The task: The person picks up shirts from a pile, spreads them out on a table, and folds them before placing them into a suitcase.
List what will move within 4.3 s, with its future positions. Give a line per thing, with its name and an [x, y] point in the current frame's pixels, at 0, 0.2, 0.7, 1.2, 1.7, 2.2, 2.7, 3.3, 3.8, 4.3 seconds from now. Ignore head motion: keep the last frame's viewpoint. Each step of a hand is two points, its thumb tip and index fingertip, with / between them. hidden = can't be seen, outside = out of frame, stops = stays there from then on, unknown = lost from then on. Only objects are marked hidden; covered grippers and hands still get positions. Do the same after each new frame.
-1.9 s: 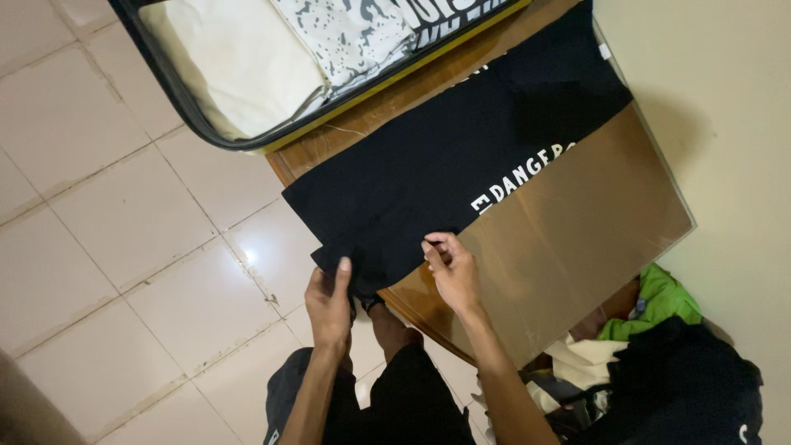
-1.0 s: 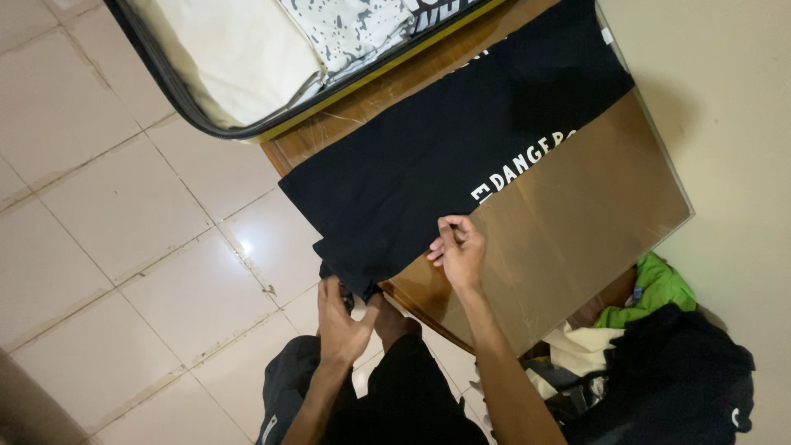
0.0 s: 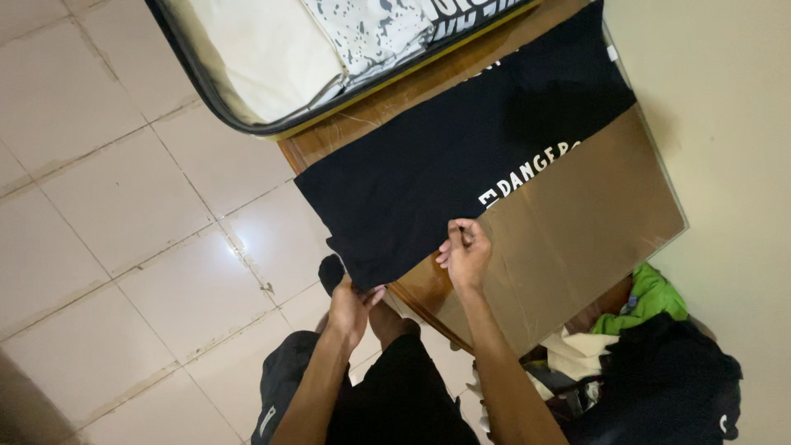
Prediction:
black T-shirt with red and white Japan graphic: [467, 153] [465, 153] [468, 153] [466, 147] [464, 140] [482, 154] [482, 170] [482, 177] [476, 168] [492, 162]
left hand: [352, 269]/[369, 259] [359, 275]/[363, 271] [355, 243]/[331, 243] [341, 241]/[335, 244] [335, 234]/[331, 235] [329, 236]/[327, 239] [348, 244]/[341, 247] [327, 238]/[324, 249] [327, 225]/[298, 205] [362, 232]/[353, 216]
right hand: [452, 221]/[450, 222] [452, 221]/[451, 221] [455, 221]/[453, 223] [451, 188]/[448, 179] [425, 171]/[424, 164] [440, 181]/[450, 170] [391, 315]/[394, 310] [401, 309]/[402, 304] [396, 292]/[389, 303] [373, 282]/[373, 277]

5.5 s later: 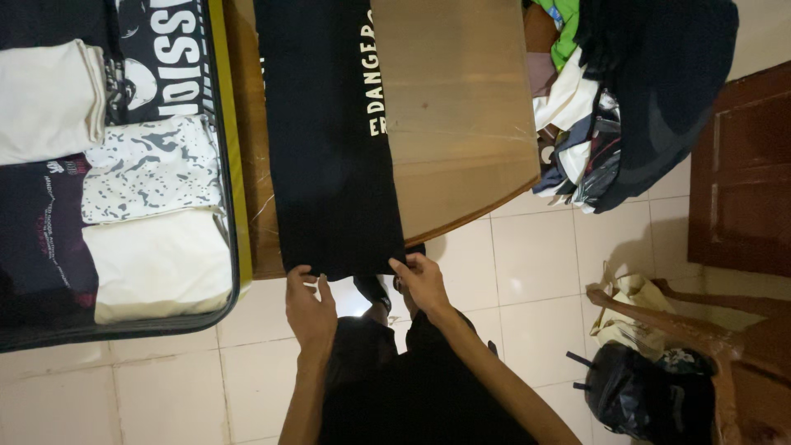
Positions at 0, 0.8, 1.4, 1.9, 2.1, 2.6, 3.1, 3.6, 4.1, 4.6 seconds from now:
black T-shirt with red and white Japan graphic: [325, 109] [323, 108] [308, 106] [284, 50] [282, 43] [299, 8] outside outside outside outside
left hand: [324, 279]/[311, 268] [300, 278]/[294, 277] [276, 261]/[281, 249] [256, 164]/[246, 144] [247, 134]/[242, 121] [262, 74]/[255, 42] [301, 52]/[308, 41] outside outside outside
right hand: [392, 262]/[398, 268] [392, 283]/[396, 255] [395, 263]/[393, 251] [367, 167]/[363, 152] [361, 165]/[346, 144] [361, 120]/[330, 108] [374, 77]/[354, 71] outside outside outside

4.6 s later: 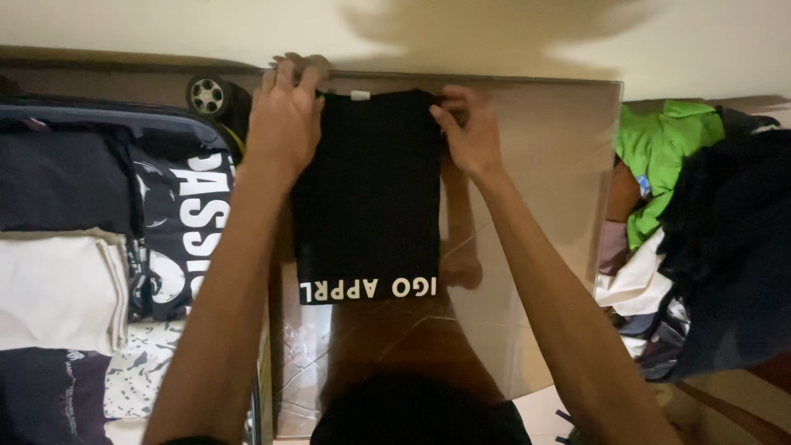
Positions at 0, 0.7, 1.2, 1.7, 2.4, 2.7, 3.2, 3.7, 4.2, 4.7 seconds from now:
black T-shirt with red and white Japan graphic: [371, 200] [352, 220] [370, 304] [370, 377] [366, 443] [362, 416] [365, 397] [366, 377] [353, 363] [356, 354]
left hand: [323, 109]/[321, 84] [307, 300]/[271, 284] [329, 380]/[316, 366] outside/[300, 432] outside outside/[296, 431] [312, 406]/[284, 369] [353, 380]/[322, 346] [333, 379]/[263, 361] [312, 360]/[282, 349]
right hand: [435, 109]/[445, 91] [401, 289]/[427, 275] [423, 371]/[446, 360] outside/[448, 425] outside [435, 444]/[436, 427] [426, 381]/[462, 344] [368, 398]/[391, 349] [394, 362]/[428, 323] [394, 350]/[394, 340]

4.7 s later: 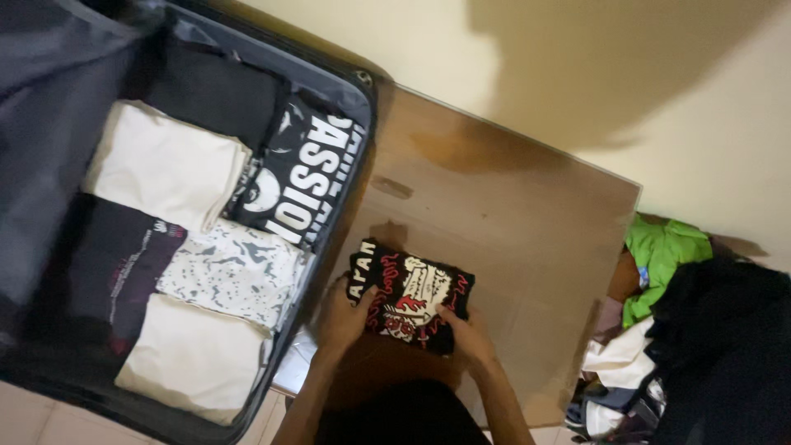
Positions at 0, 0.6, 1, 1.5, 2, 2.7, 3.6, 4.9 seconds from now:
black T-shirt with red and white Japan graphic: [408, 299] [378, 259] [232, 148] [183, 24] [183, 1] outside [198, 3] hidden
left hand: [374, 288]/[349, 275] [315, 250]/[294, 206] [141, 137]/[123, 69] [99, 12]/outside outside [148, 15]/outside [213, 34]/outside [477, 347]/[483, 307]
right hand: [442, 304]/[439, 303] [451, 264]/[432, 257] [309, 157]/[316, 135] [238, 40]/[245, 18] [233, 15]/outside [197, 21]/outside [211, 71]/[231, 7] [525, 341]/[542, 339]

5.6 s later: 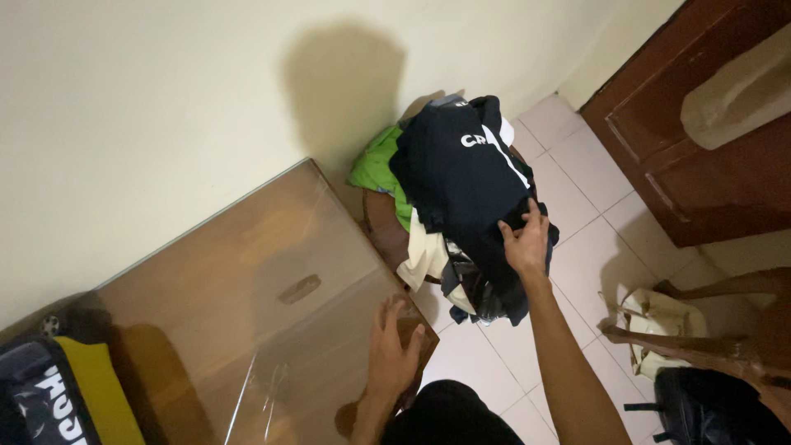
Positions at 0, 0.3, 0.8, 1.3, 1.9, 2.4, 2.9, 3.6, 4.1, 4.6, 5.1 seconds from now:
black Cressida T-shirt with gray collar: [470, 179] [481, 177] [482, 171] [415, 246] [351, 340] [359, 342] [345, 333] [346, 347] [350, 357] [359, 378] [367, 374]
left hand: [421, 326]/[401, 297] [423, 327]/[408, 304] [417, 327]/[404, 309] [348, 327]/[372, 321] [240, 414]/[266, 386] outside/[233, 436] outside/[227, 441] outside outside outside outside
right hand: [502, 225]/[532, 199] [521, 211]/[528, 213] [499, 216]/[507, 217] [382, 308]/[385, 300] outside [326, 360]/[352, 332] [254, 409]/[273, 400] outside [212, 437]/[177, 429] outside/[239, 420] [256, 408]/[251, 396]

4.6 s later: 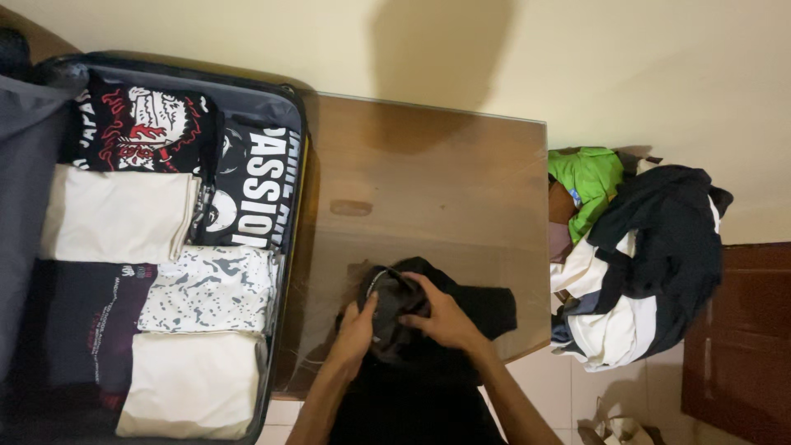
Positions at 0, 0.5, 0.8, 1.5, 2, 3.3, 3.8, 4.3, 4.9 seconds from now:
black Cressida T-shirt with gray collar: [423, 324] [441, 323] [444, 317] [455, 294] [435, 289] [445, 294] [461, 282] [451, 283] [444, 232]
left hand: [372, 295]/[382, 301] [415, 323]/[386, 262] [416, 317]/[374, 288] [394, 271]/[398, 268] [359, 222]/[366, 222] [348, 249]/[348, 279] [366, 240]/[372, 247] [348, 246]/[339, 248] [347, 164]/[336, 164]
right hand: [409, 325]/[411, 279] [451, 276]/[457, 265] [456, 261]/[465, 256] [516, 232]/[521, 236] [490, 293]/[497, 268] [532, 259]/[545, 268] [601, 235]/[619, 249] [569, 249]/[561, 251] [551, 172]/[555, 170]

